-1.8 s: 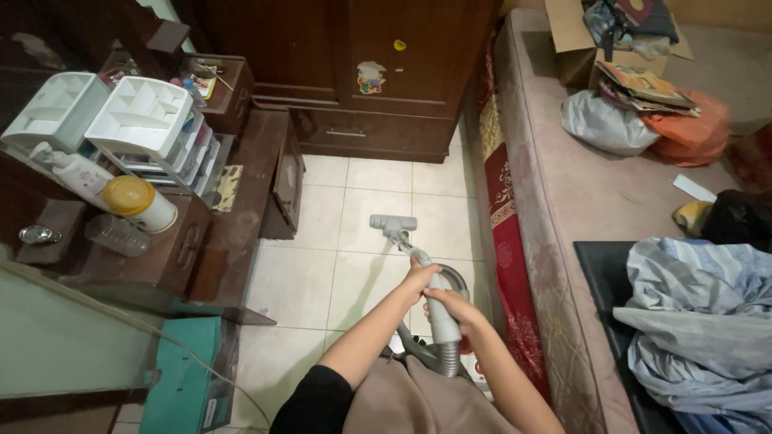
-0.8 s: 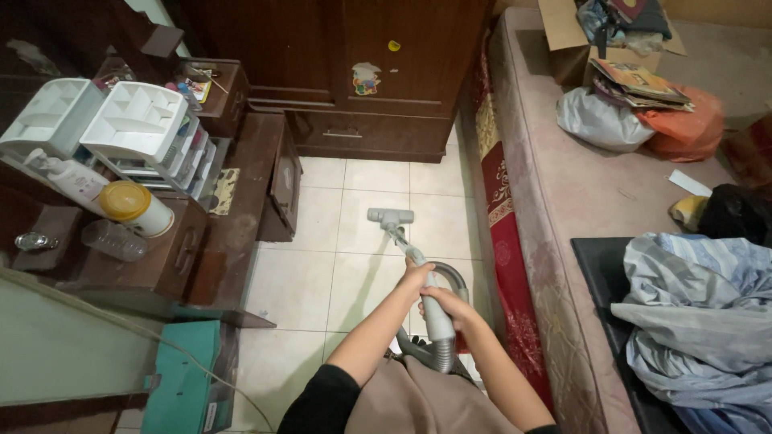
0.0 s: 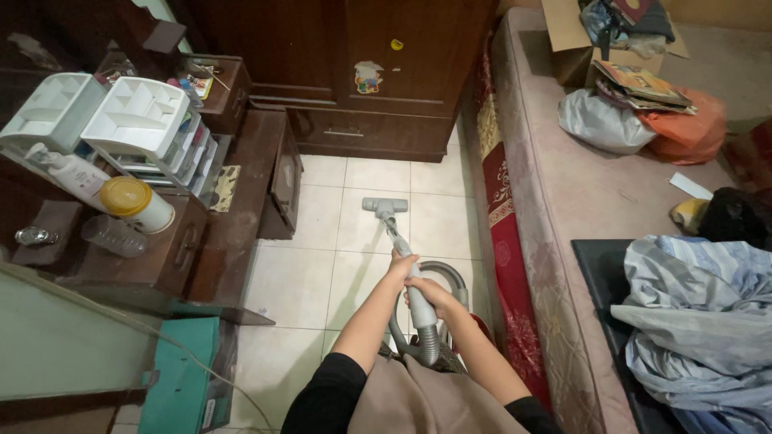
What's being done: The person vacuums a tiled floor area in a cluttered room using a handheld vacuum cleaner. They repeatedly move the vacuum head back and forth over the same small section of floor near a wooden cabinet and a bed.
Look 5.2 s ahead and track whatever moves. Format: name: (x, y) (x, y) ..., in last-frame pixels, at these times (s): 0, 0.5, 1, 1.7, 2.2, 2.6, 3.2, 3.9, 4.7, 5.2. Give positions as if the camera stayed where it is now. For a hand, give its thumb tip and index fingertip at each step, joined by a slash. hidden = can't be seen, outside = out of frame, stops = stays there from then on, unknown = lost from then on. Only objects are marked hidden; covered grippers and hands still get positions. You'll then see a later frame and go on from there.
gray vacuum cleaner wand with floor head and hose: (401, 245) (406, 254) (395, 246) (399, 254) (383, 243) (390, 251) (380, 246) (395, 257) (387, 252) (402, 254)
left hand: (422, 252)/(402, 243) (431, 259)/(404, 253) (418, 252)/(395, 244) (425, 260)/(400, 256) (406, 250)/(384, 242) (414, 252)/(389, 250) (402, 250)/(381, 245) (425, 267)/(397, 260) (414, 262)/(393, 253) (426, 261)/(405, 253)
right hand: (400, 281)/(403, 286) (412, 290)/(413, 294) (395, 281)/(397, 285) (404, 291)/(405, 296) (382, 278)/(385, 283) (395, 284)/(398, 289) (386, 283)/(386, 292) (401, 295)/(404, 303) (389, 288)/(391, 294) (400, 285)/(403, 294)

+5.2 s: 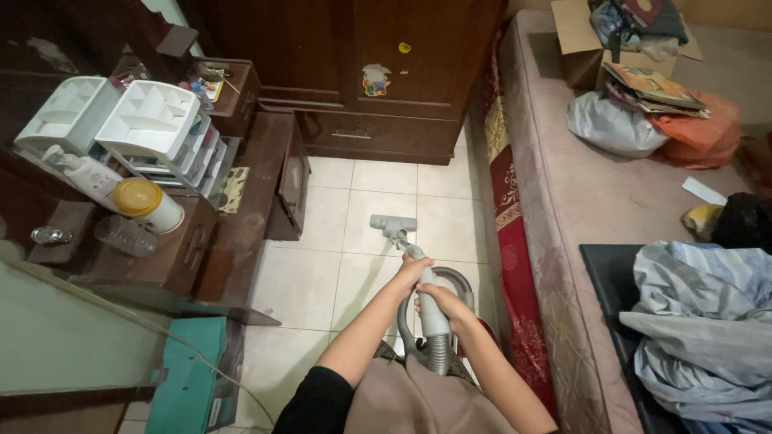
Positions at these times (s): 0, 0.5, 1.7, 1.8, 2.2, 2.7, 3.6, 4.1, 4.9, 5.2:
right hand: (413, 285)/(415, 293) (412, 286)/(414, 293) (414, 286)/(416, 292) (416, 286)/(418, 294) (424, 283)/(424, 295) (420, 282)/(420, 291) (425, 282)/(426, 289) (410, 298)/(410, 297) (403, 305)/(404, 297) (412, 307)/(412, 300)

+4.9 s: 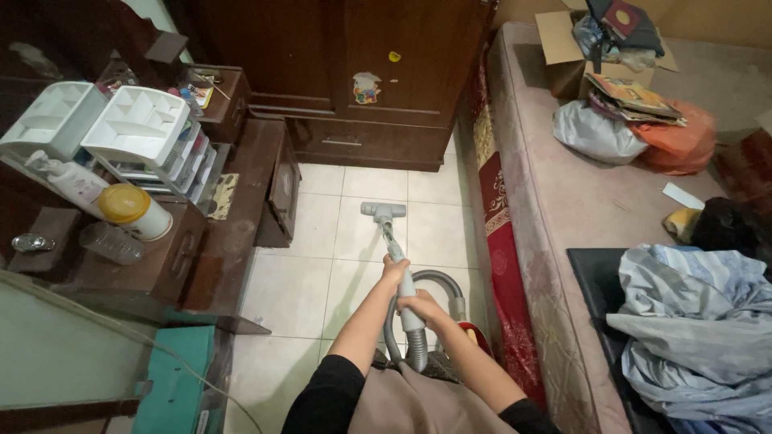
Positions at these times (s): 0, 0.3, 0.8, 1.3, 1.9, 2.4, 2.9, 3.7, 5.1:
gray vacuum cleaner wand with floor head and hose: (396, 251) (400, 252) (410, 260) (396, 256) (402, 270) (385, 254) (387, 263) (386, 260) (404, 264)
left hand: (416, 257)/(395, 251) (423, 262)/(399, 254) (435, 263)/(409, 255) (415, 261)/(394, 253) (426, 281)/(396, 267) (404, 264)/(385, 250) (411, 272)/(382, 262) (408, 276)/(378, 257) (427, 279)/(398, 259)
right hand: (395, 309)/(396, 301) (403, 311)/(403, 303) (418, 318)/(419, 309) (399, 317)/(398, 308) (419, 333)/(415, 323) (387, 311)/(387, 303) (395, 321)/(393, 314) (391, 316)/(389, 309) (404, 317)/(406, 311)

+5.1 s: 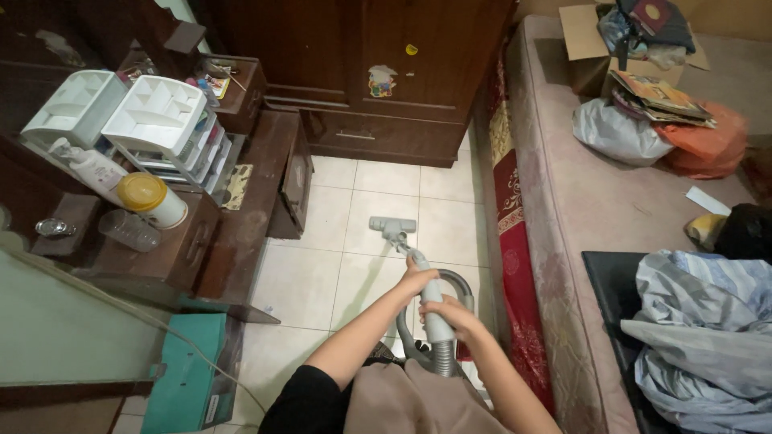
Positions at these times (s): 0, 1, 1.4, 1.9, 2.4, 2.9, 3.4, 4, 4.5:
gray vacuum cleaner wand with floor head and hose: (419, 259) (420, 257) (430, 260) (427, 256) (432, 259) (434, 257) (446, 263) (436, 257) (445, 261)
left hand: (442, 275)/(412, 254) (441, 275)/(415, 253) (449, 273)/(424, 252) (447, 274)/(423, 253) (452, 278)/(431, 257) (461, 276)/(438, 257) (469, 276)/(445, 260) (459, 276)/(434, 258) (463, 277)/(442, 258)
right hand: (418, 312)/(419, 307) (413, 306)/(415, 303) (419, 302)/(422, 299) (415, 304)/(418, 301) (417, 302)/(421, 301) (423, 304)/(427, 301) (438, 304)/(442, 306) (425, 301)/(429, 301) (430, 300)/(434, 300)

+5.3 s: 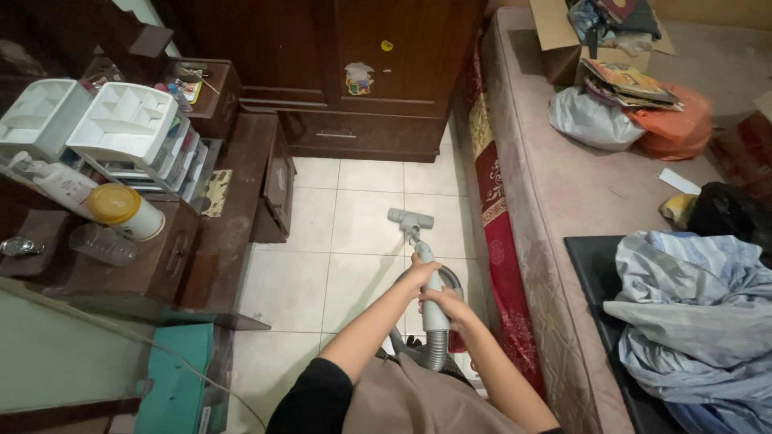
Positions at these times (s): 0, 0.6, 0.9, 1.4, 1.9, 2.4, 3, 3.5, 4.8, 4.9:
gray vacuum cleaner wand with floor head and hose: (423, 253) (416, 250) (412, 250) (413, 254) (399, 249) (402, 256) (392, 249) (387, 254) stops
left hand: (447, 264)/(423, 252) (435, 260)/(412, 250) (433, 262)/(410, 252) (433, 260)/(407, 253) (418, 262)/(393, 251) (427, 268)/(395, 256) (412, 258)/(385, 247) (409, 263)/(382, 255) stops
right hand: (416, 296)/(419, 293) (411, 298)/(412, 295) (408, 301)/(409, 297) (419, 302)/(420, 298) (398, 298)/(398, 295) (411, 305)/(411, 302) (395, 298)/(395, 295) (396, 302)/(394, 300) stops

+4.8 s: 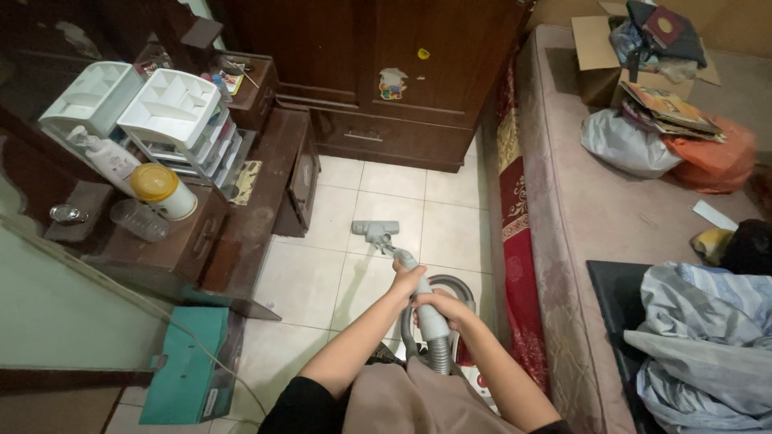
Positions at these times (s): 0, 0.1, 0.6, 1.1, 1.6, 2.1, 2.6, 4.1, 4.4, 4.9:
gray vacuum cleaner wand with floor head and hose: (405, 259) (403, 259) (397, 254) (404, 262) (393, 255) (399, 260) (394, 258) (406, 255) (409, 254) (427, 260)
left hand: (434, 265)/(403, 258) (429, 264)/(400, 258) (418, 261)/(393, 251) (426, 260)/(397, 261) (418, 262)/(390, 255) (421, 265)/(392, 262) (419, 260)/(388, 259) (430, 268)/(407, 253) (436, 271)/(414, 254) (450, 275)/(430, 259)
right hand: (411, 307)/(411, 305) (408, 305)/(408, 304) (397, 302)/(397, 299) (413, 307)/(413, 305) (396, 303)/(395, 301) (411, 308)/(408, 308) (408, 304)/(405, 303) (407, 295)/(409, 298) (408, 293)/(410, 297) (423, 294)/(425, 301)

